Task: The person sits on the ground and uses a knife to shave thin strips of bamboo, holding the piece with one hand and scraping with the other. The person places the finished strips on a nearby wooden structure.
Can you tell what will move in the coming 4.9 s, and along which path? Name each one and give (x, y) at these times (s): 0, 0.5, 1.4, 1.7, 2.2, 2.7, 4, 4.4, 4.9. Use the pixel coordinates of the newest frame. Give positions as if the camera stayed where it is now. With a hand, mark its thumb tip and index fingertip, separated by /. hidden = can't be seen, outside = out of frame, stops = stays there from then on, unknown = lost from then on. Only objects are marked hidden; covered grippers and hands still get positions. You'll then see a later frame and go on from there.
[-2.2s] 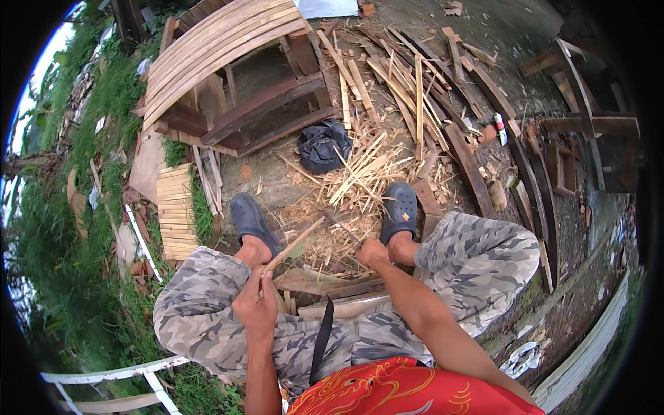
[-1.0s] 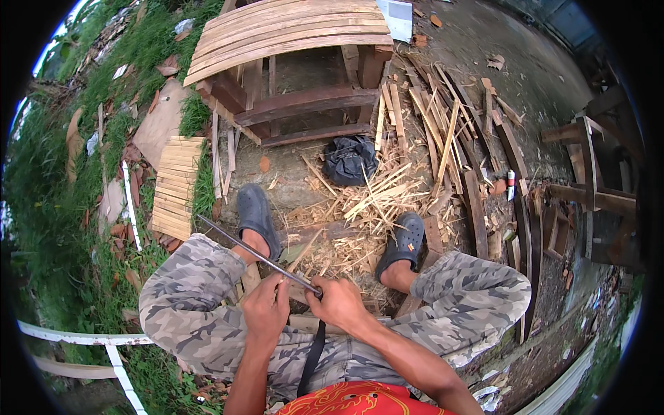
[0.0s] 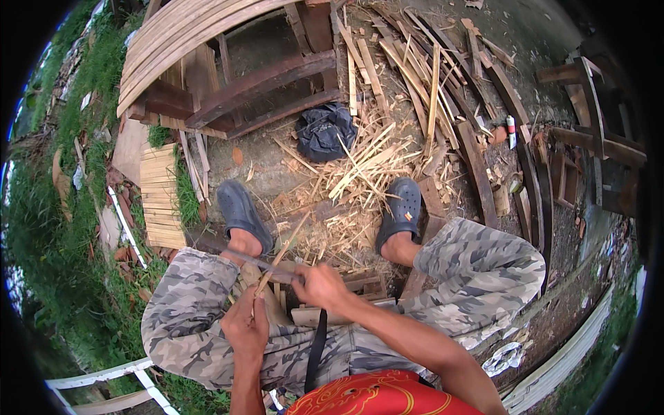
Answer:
long-bladed knife: (249, 259) (288, 231) (278, 223) (288, 221) (329, 228) (330, 229) (264, 244) (256, 250) (239, 259)
thin bamboo strip: (280, 255) (279, 253) (277, 250) (277, 251) (277, 248) (276, 248) (273, 266) (275, 269) (278, 262)
left hand: (258, 295)/(255, 287) (254, 292)/(252, 285) (247, 288)/(246, 281) (244, 288)/(244, 282) (245, 285)/(244, 279) (245, 280)/(242, 273) (269, 286)/(263, 277) (267, 289)/(261, 283) (261, 291)/(259, 288)
right hand: (297, 278)/(299, 273) (317, 257)/(323, 257) (313, 255)/(316, 254) (317, 252)/(321, 253) (345, 252)/(353, 251) (347, 255)/(351, 250) (294, 286)/(301, 279) (296, 287)/(301, 282) (297, 280)/(302, 276)

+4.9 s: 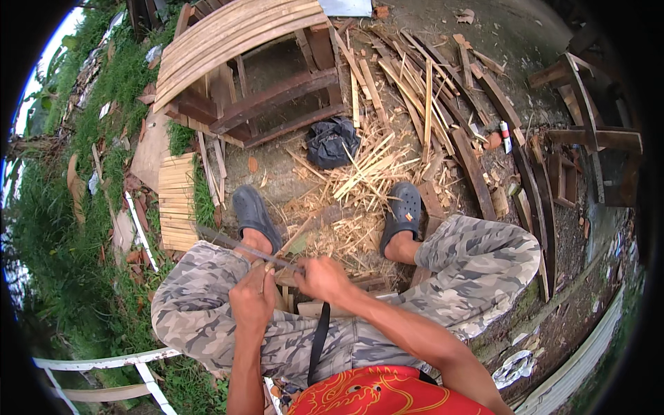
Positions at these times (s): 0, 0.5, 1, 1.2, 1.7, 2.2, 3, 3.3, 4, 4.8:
long-bladed knife: (251, 250) (271, 233) (250, 257) (276, 233) (267, 245) (313, 229) (331, 230) (333, 230) (302, 232) (302, 228)
left hand: (270, 273)/(268, 270) (262, 276)/(259, 270) (259, 277)/(257, 271) (256, 277)/(254, 271) (257, 273)/(257, 267) (257, 270)/(255, 263) (253, 256)/(250, 250) (252, 256)/(248, 249) (261, 278)/(258, 271) (250, 285)/(248, 278)
right hand: (304, 271)/(309, 270) (308, 262)/(313, 262) (303, 271)/(304, 268) (313, 260)/(318, 259) (313, 261)/(318, 261) (331, 243)/(336, 244) (345, 244)/(350, 242) (350, 246)/(356, 244) (323, 248)/(327, 246) (330, 246)/(336, 247)

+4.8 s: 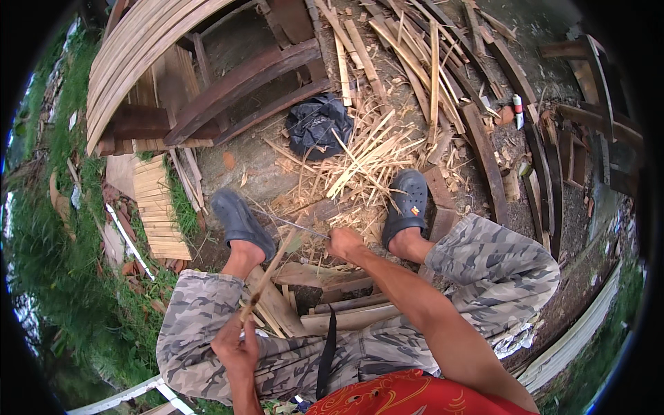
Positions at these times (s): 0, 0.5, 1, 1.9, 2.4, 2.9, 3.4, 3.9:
long-bladed knife: (295, 225) (280, 246) (326, 223) (281, 228) (264, 248) (277, 229) (294, 227) (304, 224)
left hand: (247, 320)/(244, 313) (249, 317)/(245, 310) (249, 302)/(246, 297) (249, 299)/(246, 290) (246, 304)/(242, 294) stops
right hand: (328, 243)/(334, 242) (327, 249)/(333, 247) (345, 244)/(352, 238) (308, 259)/(312, 257) (302, 271)/(308, 273) (309, 259)/(315, 258) (319, 249)/(324, 248) (331, 247)/(335, 245)

